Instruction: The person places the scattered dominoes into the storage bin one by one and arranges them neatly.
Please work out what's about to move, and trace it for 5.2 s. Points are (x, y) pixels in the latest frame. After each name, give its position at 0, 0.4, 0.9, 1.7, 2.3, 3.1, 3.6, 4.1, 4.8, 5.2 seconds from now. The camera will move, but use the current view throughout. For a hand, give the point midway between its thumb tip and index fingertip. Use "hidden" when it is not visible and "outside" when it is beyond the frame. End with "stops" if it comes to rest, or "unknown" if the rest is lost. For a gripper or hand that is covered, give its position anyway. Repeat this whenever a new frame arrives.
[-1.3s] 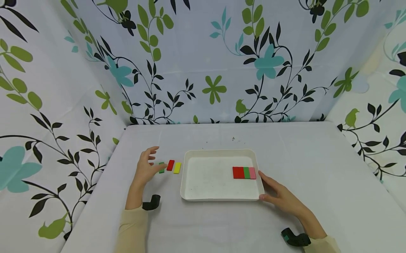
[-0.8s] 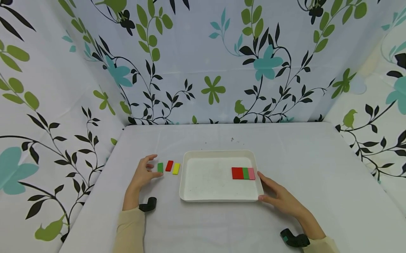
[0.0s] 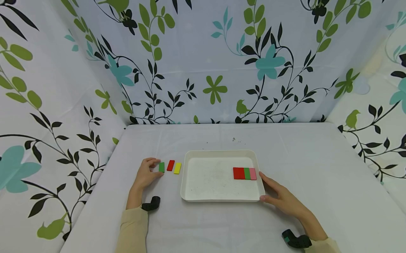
green domino: (162, 167) (161, 167) (158, 160) (189, 153) (223, 161) (230, 167) (230, 170) stops
left hand: (159, 167) (158, 166) (156, 160) (186, 153) (219, 160) (228, 167) (227, 170) stops

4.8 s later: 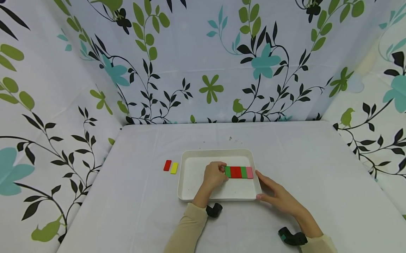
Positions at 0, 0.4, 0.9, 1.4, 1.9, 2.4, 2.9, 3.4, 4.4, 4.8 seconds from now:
red domino: (167, 165) (167, 165) (167, 165) (167, 165) (167, 165) (167, 165) (167, 165) (167, 165) (163, 158) (169, 152)
left hand: (224, 172) (224, 172) (221, 161) (182, 146) (161, 157) (165, 163) (165, 165) (165, 165) (161, 158) (167, 152)

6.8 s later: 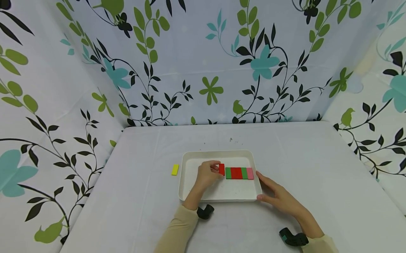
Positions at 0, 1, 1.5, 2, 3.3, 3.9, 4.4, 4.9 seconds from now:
left hand: (218, 169) (219, 172) (219, 173) (219, 172) (165, 160) (170, 169) stops

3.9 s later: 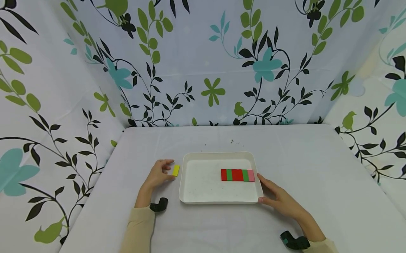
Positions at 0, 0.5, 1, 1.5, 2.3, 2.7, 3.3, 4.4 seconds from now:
yellow domino: (176, 170) (176, 170) (176, 170) (176, 170) (169, 162) (168, 155) (181, 153) (212, 166)
left hand: (171, 170) (170, 170) (171, 171) (173, 170) (166, 163) (166, 156) (177, 154) (208, 166)

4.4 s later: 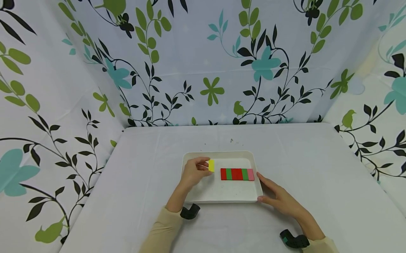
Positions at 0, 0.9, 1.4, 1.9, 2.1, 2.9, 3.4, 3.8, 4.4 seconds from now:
yellow domino: (211, 165) (217, 173) stops
left hand: (207, 166) (213, 173) (214, 173) (214, 173) (214, 173) (214, 173) (214, 173) (214, 173) (189, 156)

